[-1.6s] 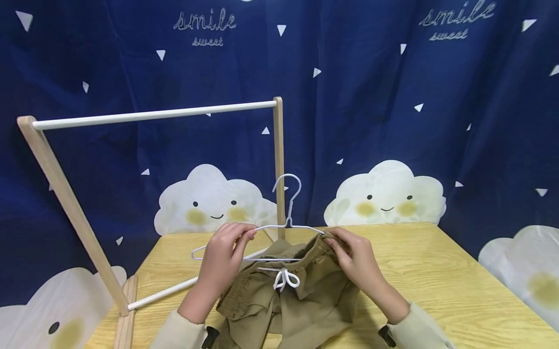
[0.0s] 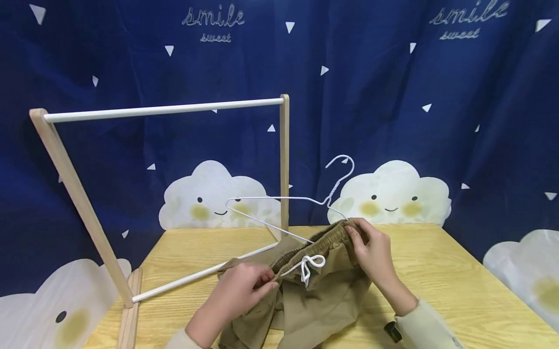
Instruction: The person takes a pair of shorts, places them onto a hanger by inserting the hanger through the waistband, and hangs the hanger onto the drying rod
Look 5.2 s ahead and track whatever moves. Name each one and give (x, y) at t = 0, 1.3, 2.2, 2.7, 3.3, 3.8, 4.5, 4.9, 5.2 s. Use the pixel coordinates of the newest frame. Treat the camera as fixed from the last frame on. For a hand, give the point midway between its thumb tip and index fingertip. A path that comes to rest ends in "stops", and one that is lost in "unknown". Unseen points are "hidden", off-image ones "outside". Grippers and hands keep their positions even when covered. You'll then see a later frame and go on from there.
khaki shorts with white drawstring: (307, 299) (300, 287) (303, 303) (303, 309) (306, 311) (306, 312) (303, 313) (299, 315) (298, 314)
white wire hanger: (327, 204) (327, 224) (316, 232) (316, 239) (319, 239) (314, 237) (306, 241) (300, 240) (297, 239)
left hand: (275, 281) (238, 245) (254, 248) (246, 253) (257, 256) (274, 249) (278, 251) (275, 247) (271, 247)
right hand: (349, 225) (359, 237) (352, 239) (353, 244) (352, 245) (347, 242) (340, 247) stops

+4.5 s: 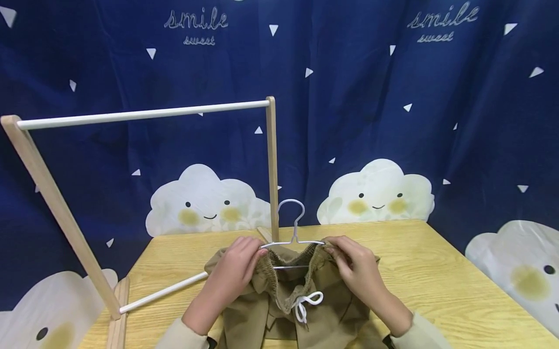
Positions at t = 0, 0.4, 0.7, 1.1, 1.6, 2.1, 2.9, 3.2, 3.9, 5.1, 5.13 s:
khaki shorts with white drawstring: (293, 312) (289, 315) (289, 314) (289, 307) (286, 298) (285, 296) (285, 296) (286, 300) (287, 293) stops
white wire hanger: (294, 241) (289, 240) (286, 240) (277, 234) (266, 229) (263, 226) (265, 227) (271, 230) (288, 221) stops
left hand: (268, 252) (264, 248) (260, 248) (253, 244) (243, 239) (239, 237) (240, 237) (245, 239) (233, 239) stops
right hand: (328, 246) (323, 244) (326, 245) (336, 240) (351, 234) (356, 233) (355, 239) (347, 240) (355, 237) (354, 228) (353, 228)

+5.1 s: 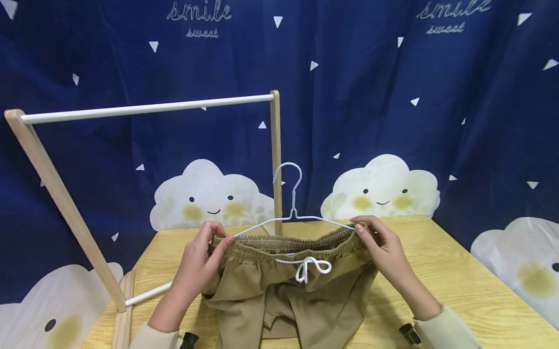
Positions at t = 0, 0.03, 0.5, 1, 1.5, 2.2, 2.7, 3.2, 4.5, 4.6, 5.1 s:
left hand: (232, 236) (233, 236) (235, 240) (235, 240) (232, 239) (230, 236) (226, 233) (234, 240) (228, 244) (229, 243) (217, 241)
right hand: (359, 225) (358, 225) (360, 230) (360, 233) (366, 232) (366, 234) (363, 230) (362, 235) (356, 244) (356, 244) (359, 237)

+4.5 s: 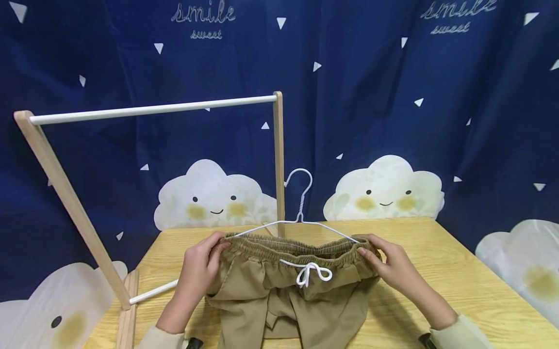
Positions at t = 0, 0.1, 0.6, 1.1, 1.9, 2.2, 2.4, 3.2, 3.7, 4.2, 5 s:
khaki shorts with white drawstring: (293, 291) (292, 291) (292, 286) (291, 275) (286, 248) (281, 238) (275, 230) (245, 227) (243, 237) (247, 244) (249, 244)
white wire hanger: (300, 221) (299, 221) (299, 213) (296, 192) (286, 147) (278, 131) (266, 119) (233, 119) (234, 134) (238, 146) (242, 145)
left hand: (231, 243) (232, 243) (219, 241) (201, 243) (201, 245) (200, 245) (197, 245) (186, 249) (184, 253) (185, 257) (193, 264)
right hand: (359, 245) (359, 245) (362, 238) (362, 217) (351, 171) (343, 155) (333, 144) (297, 142) (295, 155) (297, 165) (305, 167)

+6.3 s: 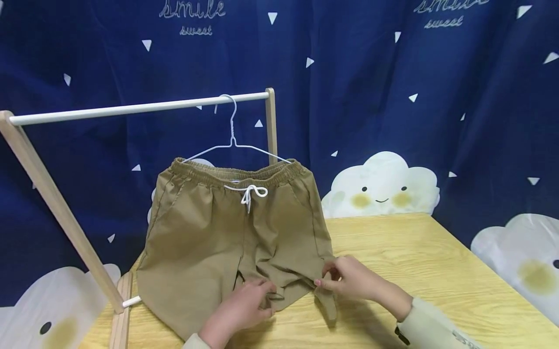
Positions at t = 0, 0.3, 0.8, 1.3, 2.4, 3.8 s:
khaki shorts with white drawstring: (238, 240) (239, 238) (244, 238) (245, 241) (246, 242) (252, 238)
left hand: (277, 302) (268, 305) (265, 293) (231, 289) (147, 267) (195, 256)
right hand: (322, 280) (336, 258) (354, 255) (340, 265) (237, 309) (278, 271)

